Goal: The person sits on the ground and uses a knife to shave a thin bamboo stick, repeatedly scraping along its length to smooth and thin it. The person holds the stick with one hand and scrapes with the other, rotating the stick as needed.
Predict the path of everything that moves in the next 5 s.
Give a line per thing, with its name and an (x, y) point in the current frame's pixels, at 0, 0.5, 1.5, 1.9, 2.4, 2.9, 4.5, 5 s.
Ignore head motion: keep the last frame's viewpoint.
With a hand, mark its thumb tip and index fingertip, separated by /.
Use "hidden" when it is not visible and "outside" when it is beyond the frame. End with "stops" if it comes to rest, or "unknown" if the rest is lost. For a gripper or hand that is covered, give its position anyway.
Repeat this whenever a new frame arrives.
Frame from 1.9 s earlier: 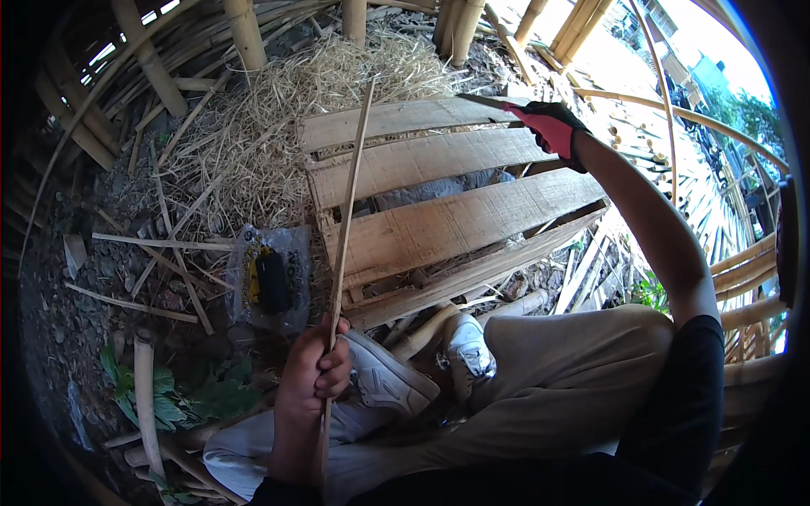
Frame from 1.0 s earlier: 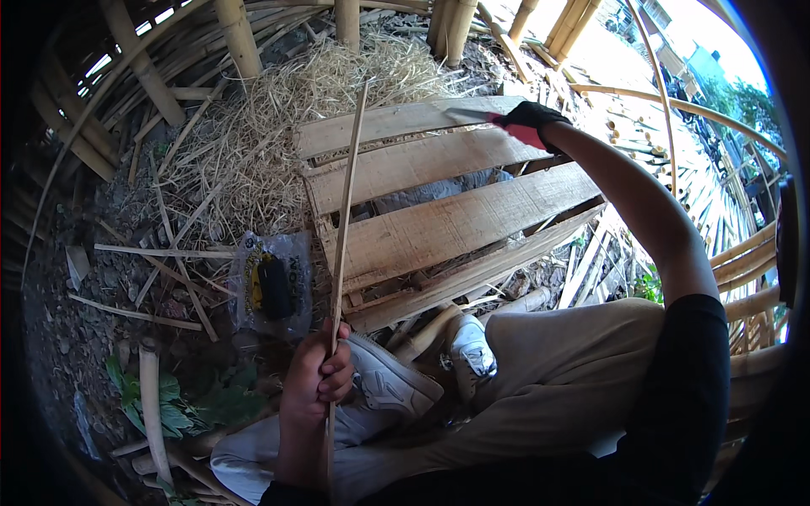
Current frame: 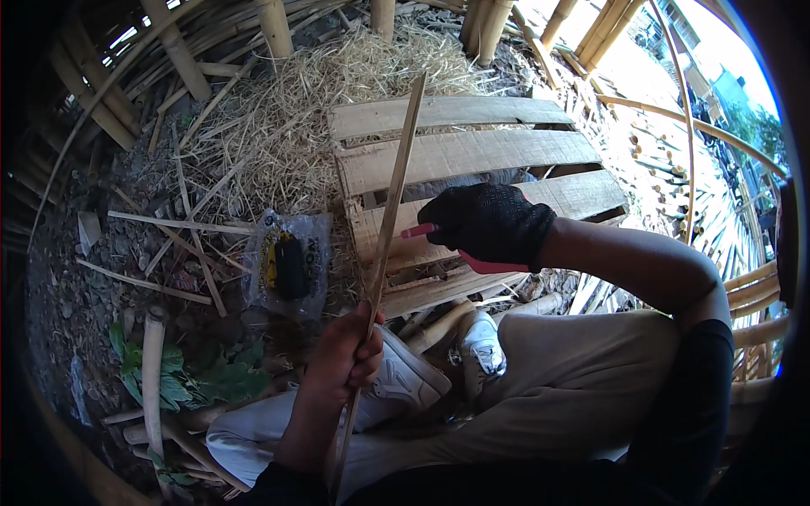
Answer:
thin bamboo stick: (378, 278) (379, 278) (394, 293) (398, 292) (401, 295) (412, 291) (408, 287) (415, 287)
pink-handled knife: (408, 234) (385, 240) (434, 160) (438, 170) (447, 165) (440, 225) (443, 206) (473, 116)
left hand: (357, 304)/(378, 323) (363, 302)/(381, 321) (371, 310)/(391, 331) (376, 313)/(396, 335) (380, 317)/(399, 338) (388, 325)/(401, 341) (393, 331)/(395, 337) (401, 335)/(401, 336)
right hand: (430, 243)/(425, 223) (401, 253)/(406, 236) (439, 184)/(461, 179) (447, 190)/(466, 184) (457, 182)/(478, 177) (453, 220)/(471, 206) (454, 206)/(477, 188) (478, 126)/(498, 117)

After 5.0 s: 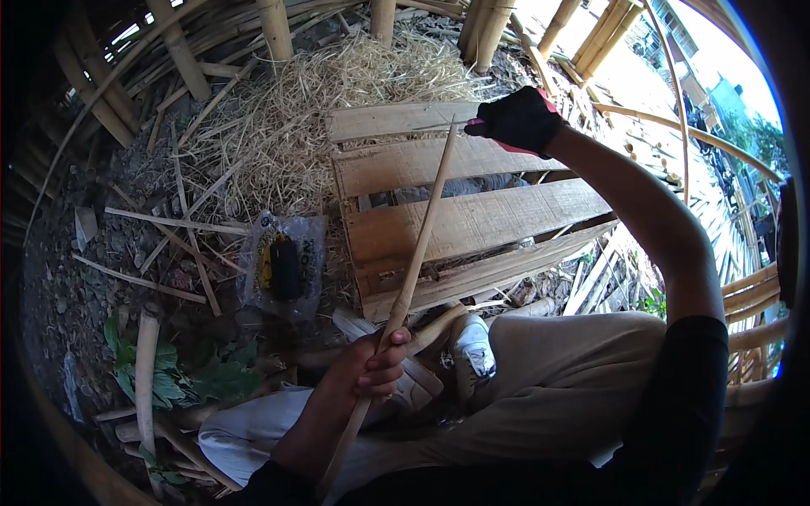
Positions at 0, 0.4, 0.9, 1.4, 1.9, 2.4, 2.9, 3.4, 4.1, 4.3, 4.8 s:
thin bamboo stick: (408, 288) (377, 278) (365, 280) (366, 278) (363, 279) (369, 279) (375, 282) (385, 287) (388, 285) stops
pink-handled knife: (467, 123) (518, 126) (463, 143) (470, 96) (402, 197) (386, 266) (397, 248) (415, 221) (431, 194) (428, 188) (419, 250)
left hand: (393, 335)/(393, 337) (365, 323)/(367, 333) (354, 318)/(359, 328) (346, 306)/(358, 325) (345, 304)/(361, 325) (354, 305)/(367, 325) (366, 310)/(375, 331) (378, 313)/(380, 341) (379, 317)/(372, 349) (376, 316)/(375, 347) (380, 317)/(379, 346)
right hand: (471, 132)/(492, 124) (515, 130)/(533, 133) (468, 151)/(480, 140) (467, 107)/(485, 108) (411, 210)/(409, 196) (396, 271)/(409, 255) (408, 253)/(426, 240) (426, 232)/(441, 221) (444, 199)/(464, 192) (439, 207)/(459, 197) (435, 238)/(453, 228)

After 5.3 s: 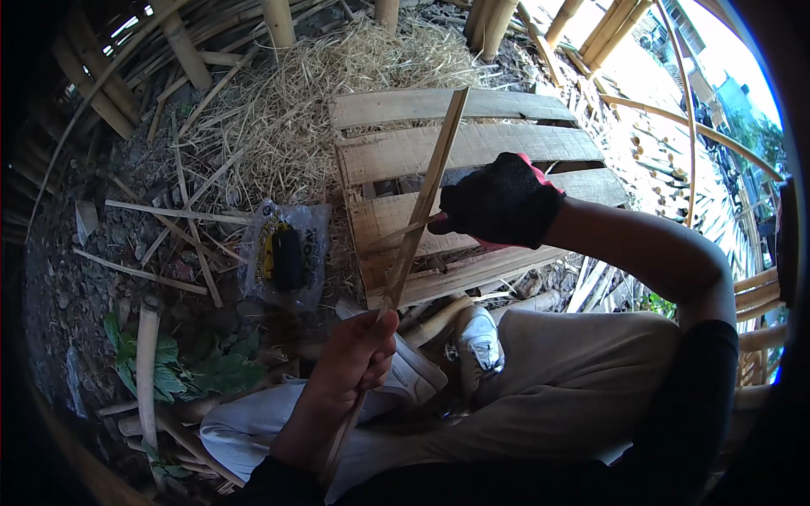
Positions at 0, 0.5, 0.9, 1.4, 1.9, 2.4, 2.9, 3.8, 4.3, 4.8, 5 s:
thin bamboo stick: (397, 278) (401, 278) (404, 279) (403, 278) (367, 267) (364, 260) (361, 263) (369, 269) (376, 269) stops
pink-handled knife: (435, 219) (455, 154) (445, 205) (459, 152) (515, 107) (521, 156) (471, 147) (429, 193) (401, 251) (402, 265) (404, 255)
left hand: (393, 314)/(390, 335) (395, 315)/(391, 337) (397, 312)/(395, 333) (397, 308)/(394, 333) (359, 304)/(369, 321) (354, 297)/(364, 313) (354, 295)/(366, 312) (368, 296)/(379, 317) (367, 296)/(386, 316) stops
right hand: (447, 231)/(467, 215) (462, 173)/(485, 165) (450, 218)/(466, 197) (468, 159)/(493, 147) (521, 116)/(531, 130) (521, 151)/(526, 154) (474, 138)/(485, 147) (429, 206)/(442, 198) (406, 240)/(428, 237) (405, 242)/(422, 239) (411, 225)/(428, 223)

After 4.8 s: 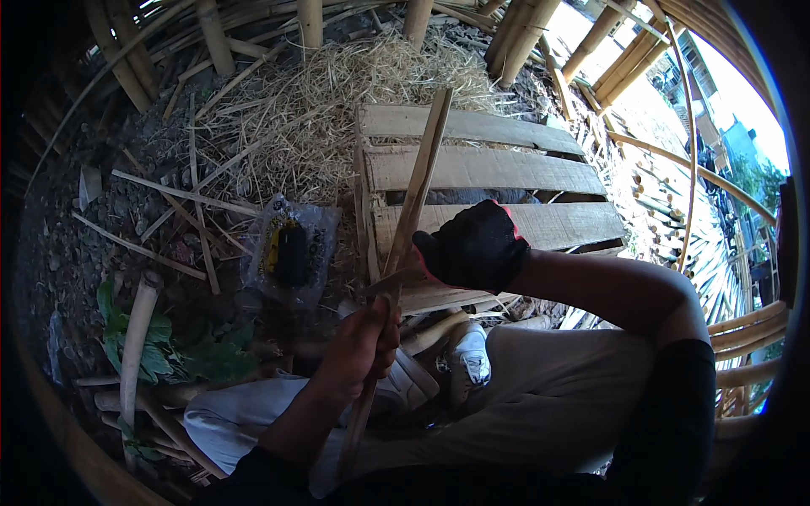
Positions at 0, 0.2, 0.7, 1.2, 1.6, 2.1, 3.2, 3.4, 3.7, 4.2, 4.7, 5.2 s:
thin bamboo stick: (394, 276) (394, 275) (381, 270) (379, 271) (369, 269) (371, 266) (368, 262) (367, 264) (364, 266) (371, 263) stops
pink-handled knife: (415, 272) (417, 263) (433, 205) (441, 163) (413, 215) (403, 239) (407, 191) (397, 226) (396, 197) (411, 176) (440, 111) (452, 98)
left hand: (379, 298)/(396, 323) (379, 296)/(394, 320) (369, 290)/(384, 313) (367, 290)/(381, 315) (361, 286)/(376, 309) stops
right hand: (421, 250)/(435, 250) (427, 235)/(442, 236) (445, 187)/(460, 188) (439, 158)/(466, 179) (421, 204)/(430, 202) (411, 209)/(431, 210) (409, 167)/(448, 188) (400, 193)/(434, 210) (403, 176)/(443, 195) (410, 154)/(447, 173) (435, 99)/(469, 127) (454, 84)/(478, 109)

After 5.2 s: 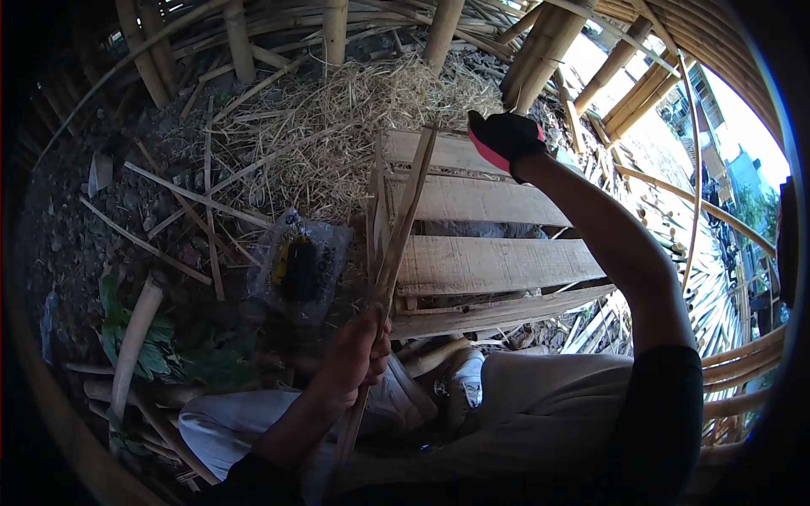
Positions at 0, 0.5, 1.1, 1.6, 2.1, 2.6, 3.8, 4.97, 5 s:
thin bamboo stick: (385, 288) (394, 298) (405, 313) (407, 316) (406, 312) (416, 317) (402, 310) (404, 319) (403, 319)
pink-handled knife: (468, 132) (523, 136) (496, 183) (414, 299) (440, 237) (427, 281) (460, 239) (419, 285) (422, 280)
left hand: (374, 310)/(385, 333) (399, 328)/(398, 337) (399, 339)/(410, 351) (399, 335)/(403, 359) (397, 335)/(404, 363) (405, 351)/(409, 370) (391, 350)/(394, 369) (399, 353)/(398, 362) (401, 352)/(398, 361)
right hand: (471, 118)/(492, 143) (525, 133)/(539, 169) (504, 177)/(526, 223) (424, 273)/(456, 294) (447, 223)/(470, 248) (445, 245)/(469, 264) (449, 259)/(474, 261) (434, 263)/(433, 253) (434, 262)/(433, 252)

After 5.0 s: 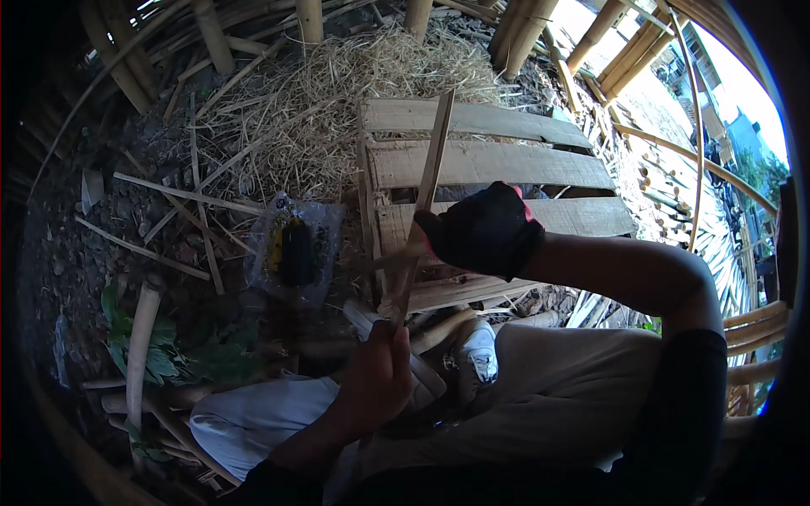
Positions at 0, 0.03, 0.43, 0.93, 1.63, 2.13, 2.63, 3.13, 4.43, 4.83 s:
thin bamboo stick: (401, 293) (401, 294) (405, 293) (422, 295) (423, 296) (430, 304) (436, 306) (433, 304) (430, 305) (424, 307)
pink-handled knife: (415, 256) (418, 251) (415, 216) (426, 232) (443, 249) (439, 280) (453, 239) (455, 229) (481, 198) (525, 89)
left hand: (399, 331)/(399, 340) (400, 330)/(399, 339) (405, 327)/(403, 339) (412, 332)/(416, 352) (415, 324)/(420, 348) (424, 335)/(426, 355) (428, 347)/(425, 342) (426, 342)/(426, 353) (422, 341)/(423, 357) (419, 346)/(420, 348)
right hand: (429, 232)/(428, 221) (430, 230)/(428, 220) (434, 209)/(440, 198) (434, 221)/(451, 221) (451, 224)/(464, 224) (455, 245)/(480, 249) (459, 213)/(494, 231) (467, 191)/(498, 211) (485, 169)/(523, 184) (530, 93)/(548, 135)

